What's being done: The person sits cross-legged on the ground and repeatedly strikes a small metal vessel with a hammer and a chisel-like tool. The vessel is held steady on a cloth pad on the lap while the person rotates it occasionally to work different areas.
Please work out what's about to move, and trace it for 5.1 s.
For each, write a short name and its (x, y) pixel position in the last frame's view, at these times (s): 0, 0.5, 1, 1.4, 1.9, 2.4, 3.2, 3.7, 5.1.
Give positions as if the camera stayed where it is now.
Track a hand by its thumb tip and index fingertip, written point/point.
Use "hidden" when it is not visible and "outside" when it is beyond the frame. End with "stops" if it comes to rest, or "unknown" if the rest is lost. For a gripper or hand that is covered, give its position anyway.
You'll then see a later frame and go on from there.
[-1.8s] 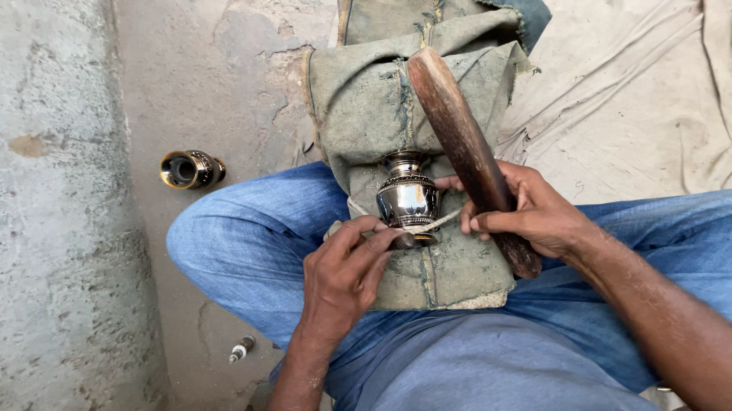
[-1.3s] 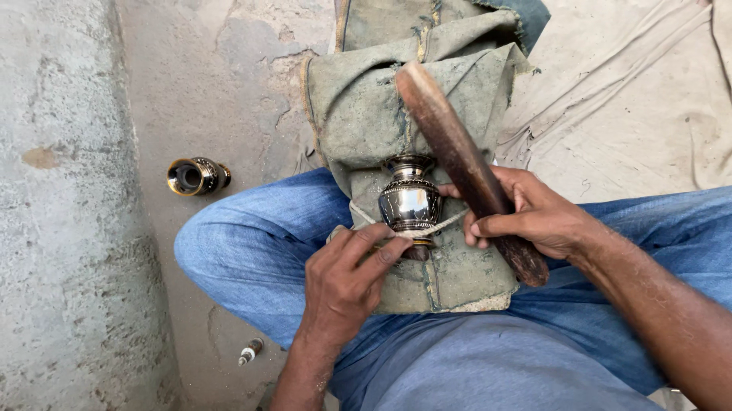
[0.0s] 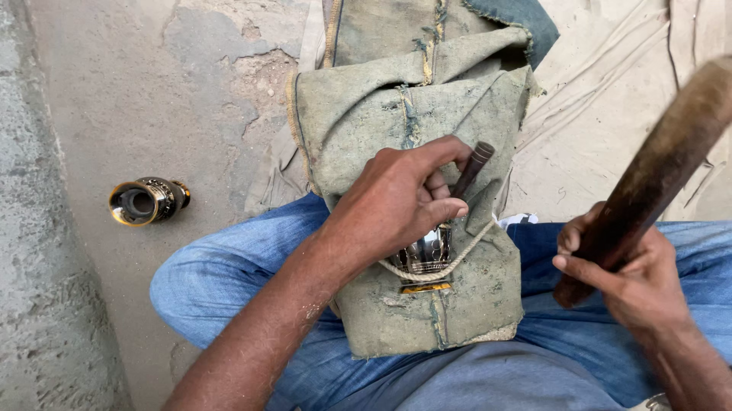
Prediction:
wooden mallet stick: (650, 177) (621, 170) (626, 170) (669, 140) (610, 183) (651, 132) (428, 101) (589, 74) (619, 169)
dark metal chisel: (470, 174) (496, 196) (492, 193) (485, 193) (480, 202) (404, 179) (388, 195) (426, 183) (458, 196)
left hand: (465, 215)/(470, 167) (471, 232)/(496, 187) (480, 227)/(500, 179) (467, 232)/(481, 183) (463, 242)/(476, 195) (422, 210)/(407, 182) (418, 212)/(392, 203) (437, 219)/(421, 175) (450, 231)/(460, 184)
right hand: (561, 259)/(576, 223) (560, 240)/(566, 219) (597, 242)/(599, 220) (616, 228)/(612, 194) (630, 216)/(642, 201) (604, 224)/(612, 195) (560, 91)/(479, 59) (629, 140)/(603, 102) (601, 244)/(614, 194)

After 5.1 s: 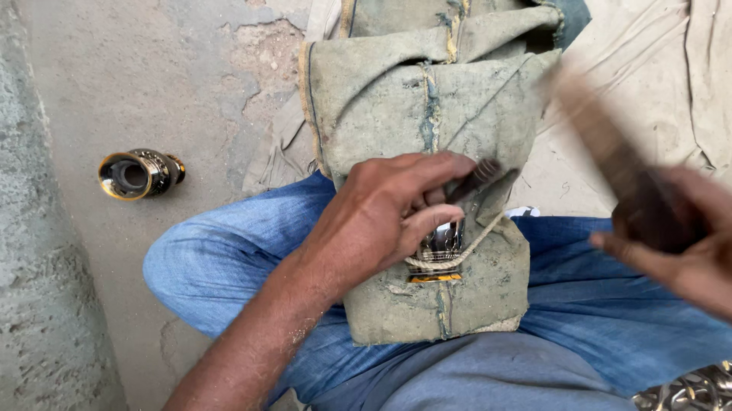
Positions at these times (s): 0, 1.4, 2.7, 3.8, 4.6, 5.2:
wooden mallet stick: (627, 166) (599, 152) (483, 69) (691, 115) (615, 88) (703, 110)
dark metal chisel: (469, 185) (475, 168) (391, 171) (456, 158) (441, 151) (449, 157)
left hand: (458, 220)/(472, 172) (459, 213)/(473, 161) (421, 193)/(393, 181) (452, 201)/(452, 152) (444, 192)/(440, 145) (446, 201)/(445, 145)
right hand: (602, 240)/(619, 190) (604, 235)/(610, 178) (556, 108)/(532, 30) (628, 191)/(649, 189) (633, 187)/(641, 146) (627, 195)/(649, 165)

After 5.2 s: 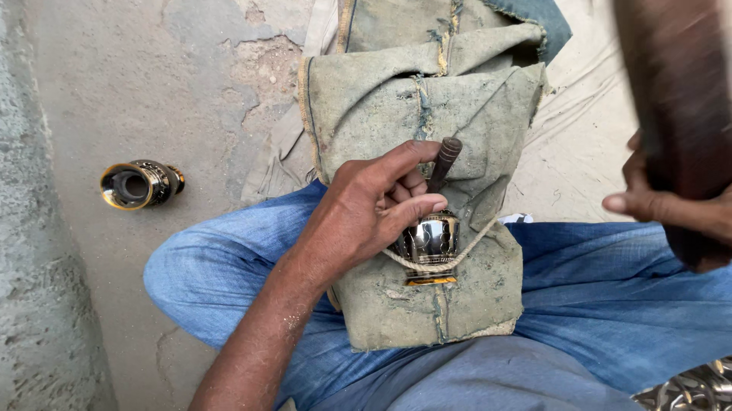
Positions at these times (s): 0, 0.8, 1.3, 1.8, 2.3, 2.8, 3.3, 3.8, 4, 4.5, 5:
wooden mallet stick: (684, 120) (682, 98) (595, 238) (700, 158) (446, 83) (404, 145) (434, 146) (564, 88) (582, 114) (666, 178) (646, 236)
dark metal chisel: (443, 166) (467, 174) (487, 218) (397, 200) (387, 206) (371, 219) (389, 207) (422, 185) (439, 181) (483, 212) (468, 186)
left hand: (441, 208)/(439, 154) (457, 214)/(465, 164) (466, 242)/(495, 210) (423, 227)/(407, 206) (420, 222)/(395, 218) (410, 220)/(389, 232) (422, 216)/(400, 221) (441, 217)/(417, 175) (448, 219)/(430, 175) (464, 243)/(475, 203) (458, 218)/(464, 182)
right hand: (617, 201)/(636, 172) (625, 200)/(634, 162) (596, 283)/(608, 262) (613, 195)/(630, 150) (528, 105)/(470, 69) (508, 96)/(442, 57) (493, 110)/(442, 78) (632, 138)/(609, 88) (617, 175)/(612, 140) (582, 243)/(600, 230) (555, 254)/(575, 240)

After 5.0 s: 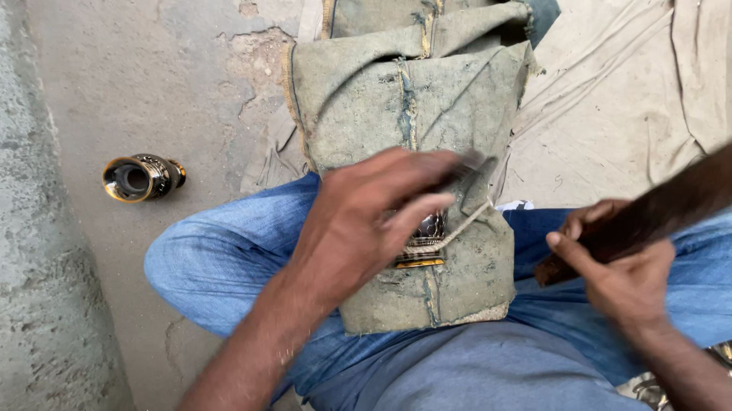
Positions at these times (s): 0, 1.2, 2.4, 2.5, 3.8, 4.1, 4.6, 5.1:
wooden mallet stick: (646, 219) (456, 115) (632, 192) (573, 213) (640, 89) (457, 110) (582, 70) (613, 155)
dark metal chisel: (457, 171) (398, 180) (494, 198) (499, 208) (377, 201) (374, 196) (423, 175) (472, 185)
left hand: (448, 203)/(453, 167) (425, 198)/(401, 197) (468, 228)/(483, 197) (472, 231)/(492, 201) (411, 209)/(388, 208) (409, 205)/(382, 208) (440, 207)/(419, 166) (461, 220)/(465, 180)
right hand: (554, 240)/(574, 225) (553, 95)/(490, 45) (557, 243)/(571, 229) (556, 243)/(570, 231) (600, 172)/(610, 124) (567, 115)/(544, 35) (611, 151)/(608, 127) (599, 234)/(606, 199)

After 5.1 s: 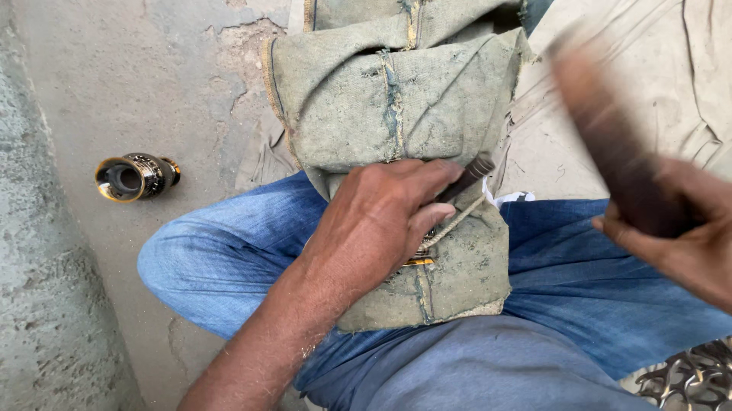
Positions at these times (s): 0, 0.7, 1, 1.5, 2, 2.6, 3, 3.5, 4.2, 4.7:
wooden mallet stick: (618, 143) (566, 236) (600, 242) (657, 118) (729, 81) (574, 202) (662, 80) (434, 57) (558, 64) (563, 165)
dark metal chisel: (465, 179) (489, 226) (507, 245) (401, 178) (390, 181) (468, 194) (364, 169) (361, 173) (420, 152) (452, 159)
left hand: (454, 216)/(458, 173) (461, 232)/(486, 221) (482, 227)/(521, 229) (421, 211)/(396, 166) (419, 206)/(394, 179) (451, 226)/(457, 188) (399, 184)/(376, 184) (397, 185)/(367, 191) (424, 188)/(417, 150) (441, 198)/(442, 159)
right hand: (602, 226)/(609, 189) (553, 245)/(572, 233) (551, 232)/(571, 233) (585, 200)/(602, 142) (630, 124)/(650, 121) (591, 245)/(609, 203) (606, 180)/(627, 166) (556, 61)/outside (611, 160)/(589, 93) (592, 220)/(604, 187)

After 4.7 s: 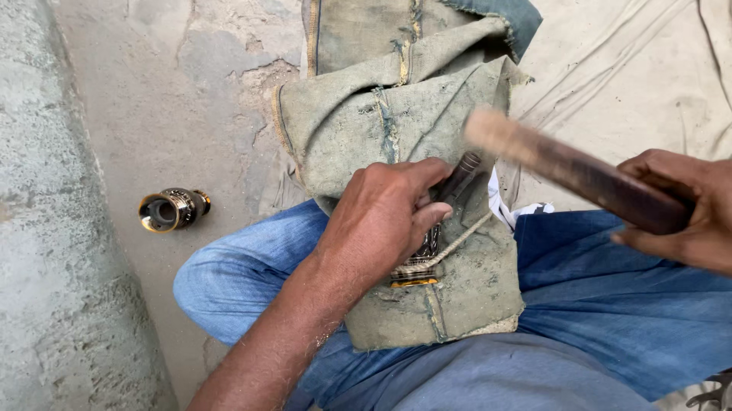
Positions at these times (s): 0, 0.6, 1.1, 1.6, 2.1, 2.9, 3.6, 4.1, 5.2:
wooden mallet stick: (581, 174) (660, 235) (663, 284) (654, 220) (617, 258) (646, 217) (697, 168) (723, 156) (646, 217)
dark metal chisel: (457, 178) (488, 217) (486, 190) (488, 201) (495, 213) (478, 183) (442, 187) (479, 201) (350, 200)
left hand: (449, 216)/(448, 178) (466, 247)/(492, 205) (463, 227)/(487, 186) (465, 232)/(492, 197) (467, 242)/(498, 210) (458, 220)/(480, 174) (442, 230)/(441, 177) (465, 236)/(481, 185) (372, 221)/(362, 194)
right hand: (618, 228)/(627, 193) (578, 307)/(597, 293) (578, 300)/(598, 286) (568, 302)/(583, 272) (565, 318)/(582, 297) (595, 288)/(613, 269) (626, 253)/(639, 214) (713, 217)/(730, 198) (572, 295)/(585, 255)

